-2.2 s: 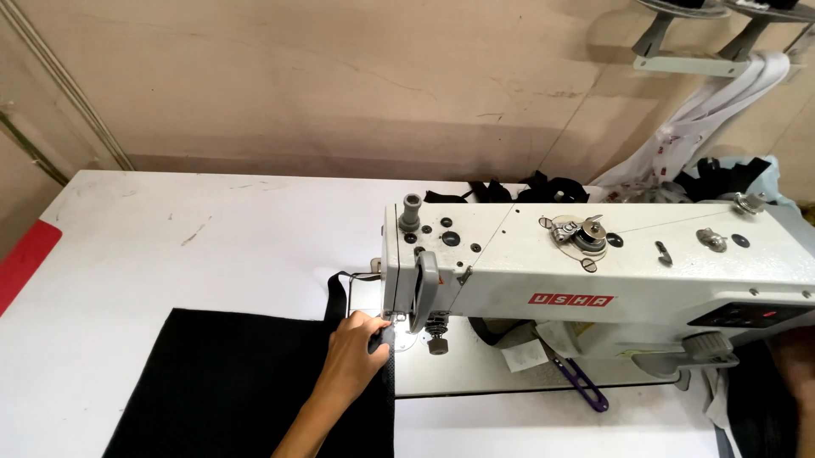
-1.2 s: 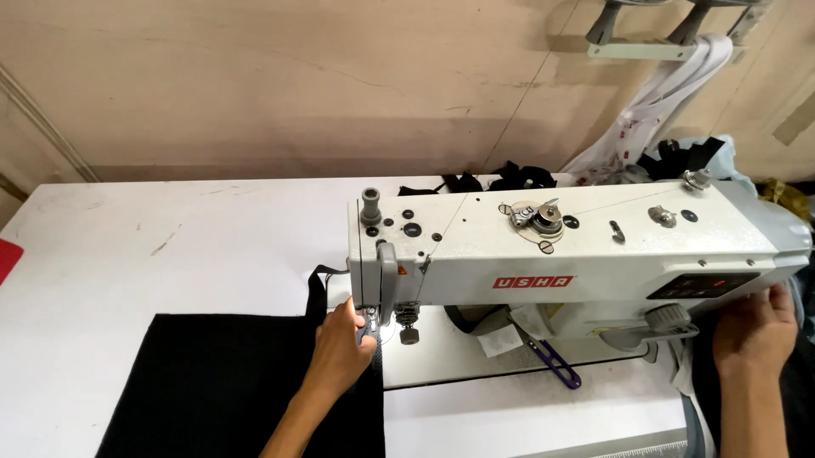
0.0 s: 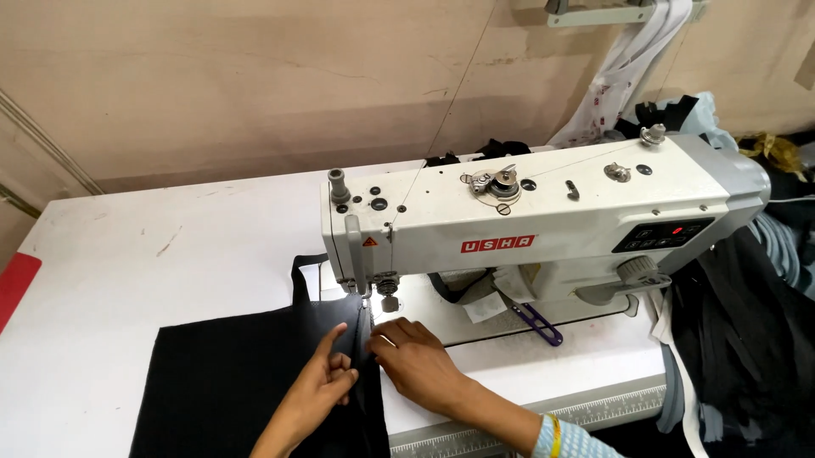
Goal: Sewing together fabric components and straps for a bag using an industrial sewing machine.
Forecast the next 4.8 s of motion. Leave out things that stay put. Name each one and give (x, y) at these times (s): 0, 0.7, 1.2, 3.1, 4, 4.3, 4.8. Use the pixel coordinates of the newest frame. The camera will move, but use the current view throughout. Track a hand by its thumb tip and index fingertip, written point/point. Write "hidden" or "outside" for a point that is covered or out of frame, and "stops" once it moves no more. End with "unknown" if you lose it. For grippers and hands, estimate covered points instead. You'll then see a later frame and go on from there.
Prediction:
black fabric panel with strap: (255, 392) (254, 395) (255, 397) (264, 370) (247, 368) (254, 374) (248, 367)
left hand: (355, 375)/(344, 328) (361, 378)/(353, 330) (369, 375)/(371, 323) (360, 394)/(366, 391) (341, 385)/(331, 360) (339, 379)/(341, 362) (343, 388)/(343, 375)
right hand: (382, 360)/(369, 346) (377, 363)/(369, 357) (392, 374)/(377, 367) unknown

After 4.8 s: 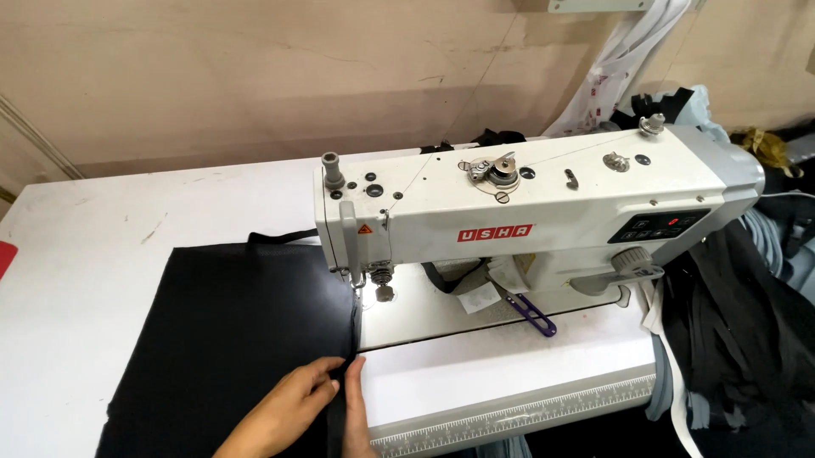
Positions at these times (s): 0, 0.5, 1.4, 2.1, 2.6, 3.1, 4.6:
black fabric panel with strap: (239, 359) (239, 356) (238, 352) (242, 360) (246, 361) (248, 364) (241, 326)
left hand: (336, 379)/(336, 367) (327, 381)/(325, 368) (349, 365)/(333, 369) (350, 383)/(336, 342) (353, 398)/(344, 343) (359, 399)/(360, 349) (376, 350)/(365, 339)
right hand: (365, 363)/(332, 357) (400, 391)/(377, 365) unknown

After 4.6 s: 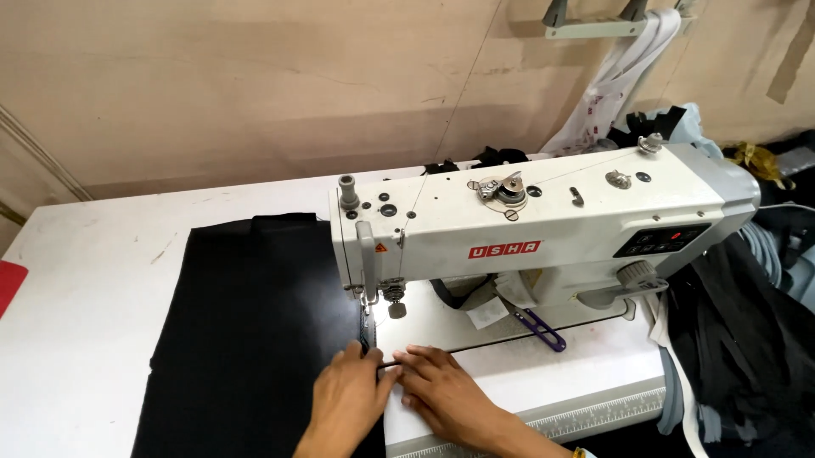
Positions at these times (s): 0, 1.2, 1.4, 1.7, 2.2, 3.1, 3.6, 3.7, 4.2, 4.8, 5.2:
black fabric panel with strap: (255, 343) (256, 333) (260, 338) (263, 336) (262, 335) (264, 326) (267, 330) (265, 329) (266, 342) stops
left hand: (386, 367)/(374, 355) (358, 370)/(348, 335) (356, 360)/(347, 318) (349, 343)/(341, 314) (361, 358)/(354, 324) (354, 354)/(349, 327) (354, 373)/(344, 335) (356, 376)/(347, 337) (353, 375)/(350, 340) (359, 407)/(350, 354) (358, 393)/(363, 338)

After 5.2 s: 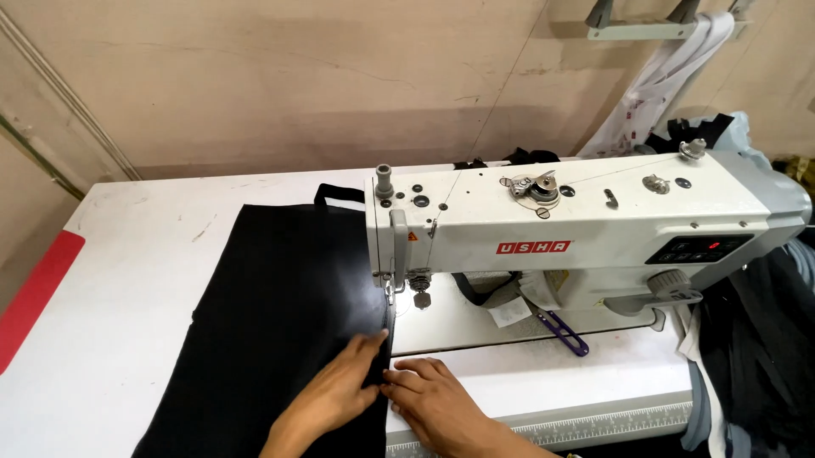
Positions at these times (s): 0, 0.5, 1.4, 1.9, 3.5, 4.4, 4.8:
black fabric panel with strap: (287, 323) (288, 330) (294, 303) (289, 312) (298, 306) (296, 297) (295, 275)
left hand: (373, 380)/(381, 327) (394, 367)/(389, 332) (389, 314)/(383, 280) (402, 378)/(385, 335) unknown
right hand: (395, 408)/(383, 391) (417, 405)/(402, 384) (414, 341)/(396, 317) (432, 408)/(421, 384) (429, 450)/(422, 431) (411, 450)/(410, 408) (399, 418)/(402, 370)

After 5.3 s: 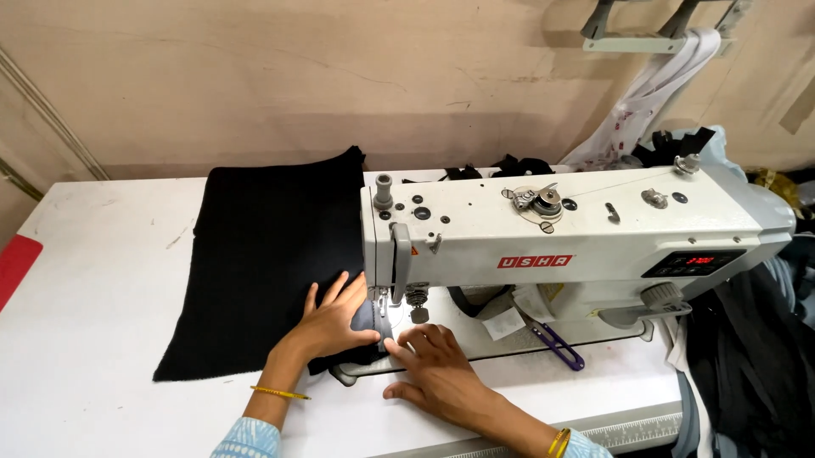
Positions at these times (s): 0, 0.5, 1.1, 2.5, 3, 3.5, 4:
black fabric panel with strap: (274, 267) (280, 244) (272, 249) (160, 390) (169, 378) stops
left hand: (377, 344)/(367, 281) (369, 311)/(375, 266) (356, 305)/(363, 265) (374, 351)/(367, 321) (380, 338)/(369, 307) stops
right hand: (385, 397)/(389, 344) (353, 381)/(372, 320) (357, 364)/(367, 316) (389, 323)/(399, 315) (393, 307)/(411, 288) (389, 309)/(403, 290) (387, 308)/(400, 291)

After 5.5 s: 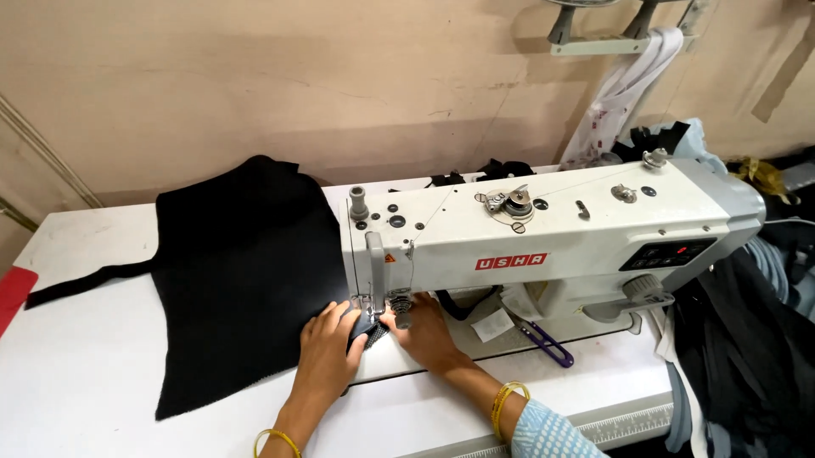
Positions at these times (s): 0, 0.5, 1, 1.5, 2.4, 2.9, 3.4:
black fabric panel with strap: (248, 280) (256, 271) (212, 285) (124, 359) (103, 358) (113, 348) (125, 342)
purple thread snips: (542, 340) (542, 340) (542, 340) (559, 374) (350, 349) (344, 350) (344, 342)
left hand: (368, 341)/(359, 313) (326, 332)/(354, 311) (308, 309)/(326, 290) (291, 338)/(282, 310) (297, 328)/(289, 305) stops
right hand: (383, 320)/(389, 313) (383, 324)/(395, 318) (477, 372)/(476, 354) (571, 392)/(574, 376) (351, 334)/(337, 356) (346, 339)/(339, 356) (345, 327)/(336, 346)

